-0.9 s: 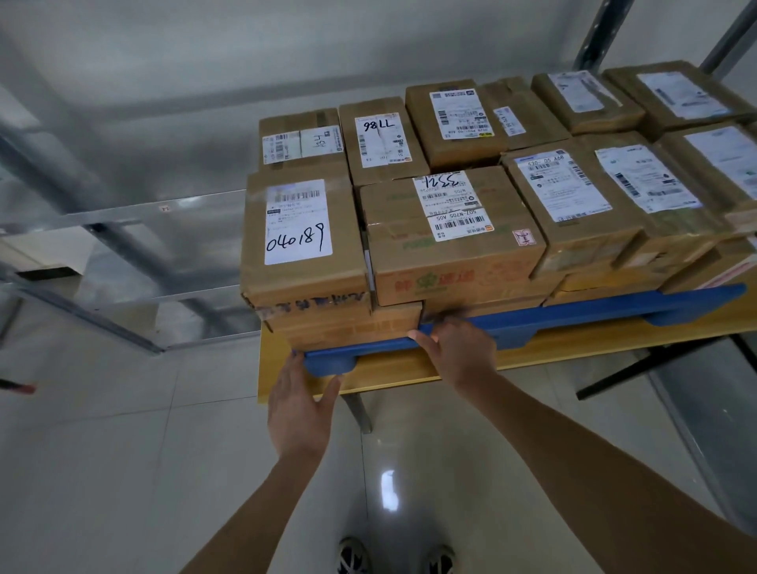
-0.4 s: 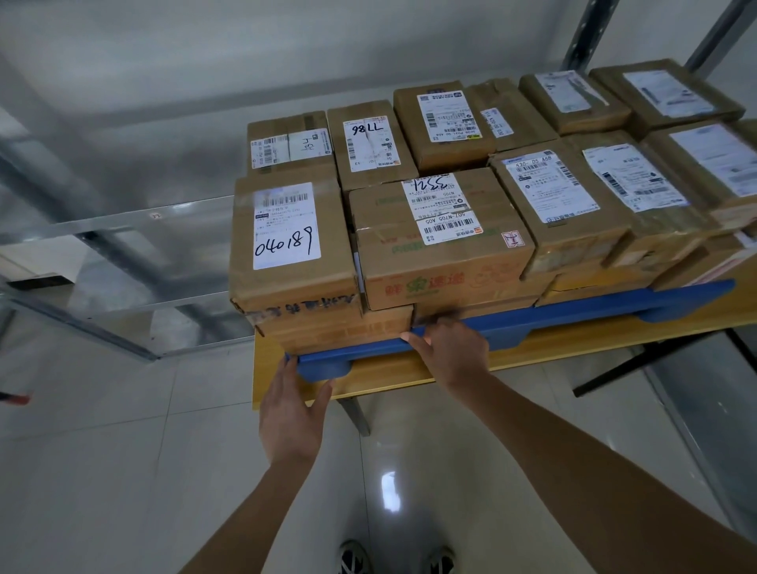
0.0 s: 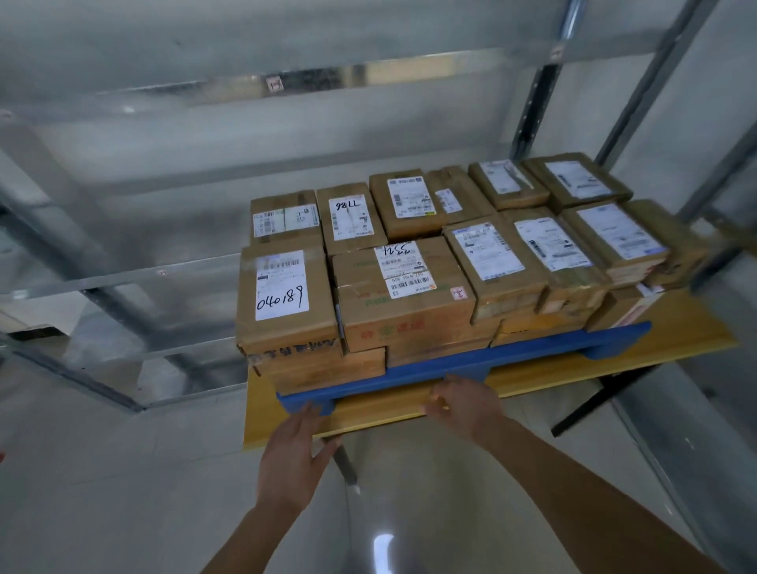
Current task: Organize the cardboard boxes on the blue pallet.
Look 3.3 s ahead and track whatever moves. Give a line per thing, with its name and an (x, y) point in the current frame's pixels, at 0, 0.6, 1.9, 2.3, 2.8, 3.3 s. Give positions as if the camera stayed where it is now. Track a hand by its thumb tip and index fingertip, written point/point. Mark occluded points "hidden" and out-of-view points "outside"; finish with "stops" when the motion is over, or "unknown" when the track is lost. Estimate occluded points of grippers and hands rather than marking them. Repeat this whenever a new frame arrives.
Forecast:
left hand: (339, 438)/(320, 402) (562, 388)/(536, 296) (713, 349)/(656, 309) (674, 323)/(601, 315) (620, 311)/(560, 326) (618, 309)/(557, 325)
right hand: (426, 402)/(437, 392) outside outside (739, 308)/(713, 274) (682, 297)/(657, 270) (670, 291)/(648, 271)

